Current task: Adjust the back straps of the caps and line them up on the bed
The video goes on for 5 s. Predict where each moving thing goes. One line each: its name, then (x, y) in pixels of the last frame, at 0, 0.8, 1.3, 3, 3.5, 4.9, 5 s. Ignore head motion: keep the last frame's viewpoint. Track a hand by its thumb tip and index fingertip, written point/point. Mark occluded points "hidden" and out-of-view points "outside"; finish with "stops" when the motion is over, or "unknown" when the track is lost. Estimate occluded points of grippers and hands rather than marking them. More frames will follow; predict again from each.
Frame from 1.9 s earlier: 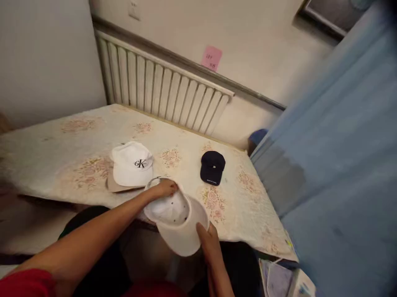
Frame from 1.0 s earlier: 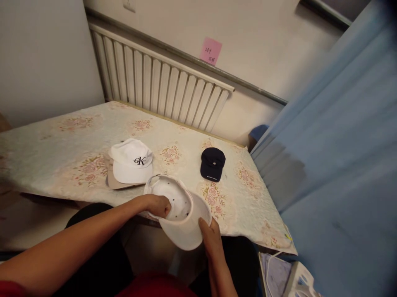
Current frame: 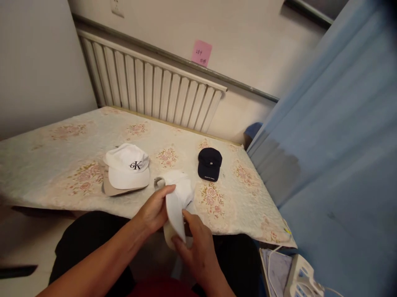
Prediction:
white cap with polo pony logo: (177, 202) (178, 215) (184, 222) (181, 233) (182, 231) (181, 227) (180, 227)
left hand: (175, 187)/(184, 188) (164, 201)/(177, 201) (173, 202)/(188, 208) (171, 206)/(180, 209) (173, 207)/(183, 210) (170, 207)/(176, 201) (170, 207)/(175, 201)
right hand: (179, 241)/(182, 212) (200, 211)/(197, 206) (211, 206)/(200, 202) unknown

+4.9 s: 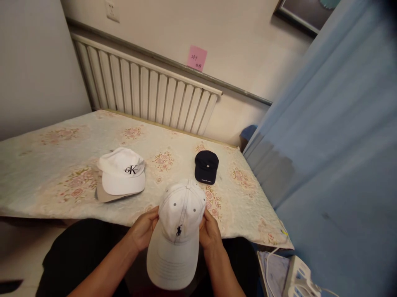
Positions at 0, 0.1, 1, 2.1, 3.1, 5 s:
white cap with polo pony logo: (177, 233) (177, 233) (172, 223) (178, 160) (182, 154) (182, 163)
left hand: (166, 212)/(172, 206) (166, 212)/(171, 206) (162, 207)/(166, 197) (154, 199)/(155, 193) stops
right hand: (202, 205)/(196, 203) (201, 207)/(196, 204) (188, 245)/(186, 229) (186, 175)/(186, 167) (185, 165)/(187, 160) (188, 178)/(188, 176)

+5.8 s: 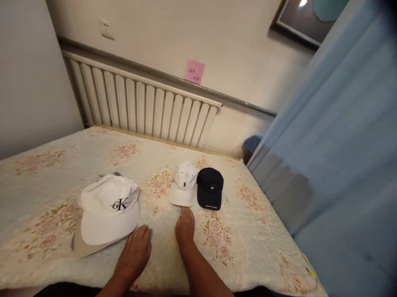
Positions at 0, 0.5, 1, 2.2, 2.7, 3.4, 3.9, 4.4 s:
white cap with CK logo: (109, 207) (109, 207) (109, 207) (110, 208) (114, 205) (120, 200) (136, 198) (151, 210)
left hand: (147, 240)/(152, 231) (147, 241)/(153, 233) (144, 245)/(151, 236) (91, 218)/(86, 221) unknown
right hand: (183, 218)/(183, 206) (184, 233)/(180, 222) (187, 249)/(182, 238) stops

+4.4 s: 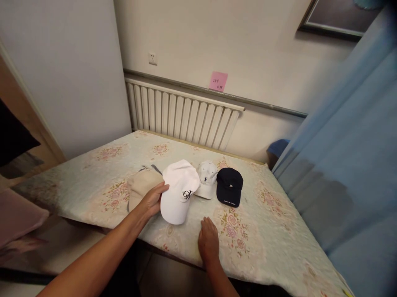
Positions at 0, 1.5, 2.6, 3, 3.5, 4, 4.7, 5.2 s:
white cap with CK logo: (179, 190) (193, 207) (182, 217) (184, 223) (178, 234) (175, 237) (191, 224) (190, 224)
left hand: (172, 187)/(175, 181) (196, 218)/(195, 201) (193, 208)/(196, 201) (193, 229)/(196, 226) (185, 223)/(188, 217) (183, 221)/(182, 222) (175, 218)/(173, 223) (176, 223)/(178, 215)
right hand: (205, 230)/(201, 221) (191, 256)/(194, 232) (194, 255)/(190, 236) (202, 251)/(200, 240) (200, 257)/(198, 244) (199, 257)/(196, 246) (210, 248)/(210, 236) (209, 247)/(206, 238)

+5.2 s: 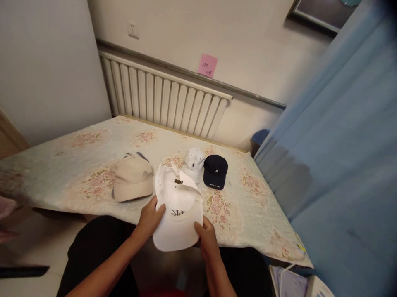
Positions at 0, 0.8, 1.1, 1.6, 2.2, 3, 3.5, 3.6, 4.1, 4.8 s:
white cap with CK logo: (177, 205) (184, 209) (180, 212) (174, 213) (174, 213) (187, 201) (186, 200) (185, 200) (193, 199) (195, 213)
left hand: (163, 204)/(165, 197) (171, 205)/(170, 205) (164, 206)/(163, 209) (187, 216)/(189, 217) (192, 204)/(188, 208) (187, 196)/(191, 187) (185, 198)/(190, 186) (185, 197)/(190, 186) (192, 190)/(198, 184) (191, 207)/(194, 207)
right hand: (195, 222)/(193, 216) (201, 213)/(198, 211) (199, 215)/(196, 219) (191, 216)/(190, 222) (186, 220)/(185, 222) (185, 223)/(182, 218) (189, 222)/(185, 220) (190, 222)/(186, 221) (173, 239)/(166, 235) (166, 243)/(159, 233)

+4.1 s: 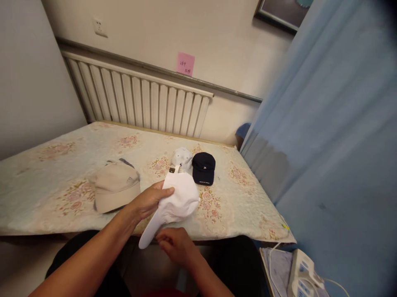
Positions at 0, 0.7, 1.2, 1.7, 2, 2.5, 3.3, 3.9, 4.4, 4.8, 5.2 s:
white cap with CK logo: (177, 200) (182, 213) (178, 216) (177, 221) (177, 220) (177, 221) (177, 222) (176, 225) (173, 225) (174, 225) (181, 222)
left hand: (175, 191)/(182, 184) (178, 208)/(181, 207) (178, 217)/(176, 220) (176, 221)/(178, 225) (177, 221)/(177, 225) (180, 216)/(176, 223) (174, 219)/(167, 227) (177, 222)/(170, 230) (175, 222)/(171, 230) (170, 225)/(163, 233) (173, 220)/(168, 225)
right hand: (162, 243)/(154, 240) (156, 248)/(148, 239) (182, 231)/(177, 225) (191, 212)/(190, 200) (189, 216)/(187, 208) (188, 214)/(188, 206) (190, 214)/(190, 211) (187, 217)/(187, 216) (178, 223)/(174, 219) (180, 222)/(179, 224) (187, 203)/(186, 207)

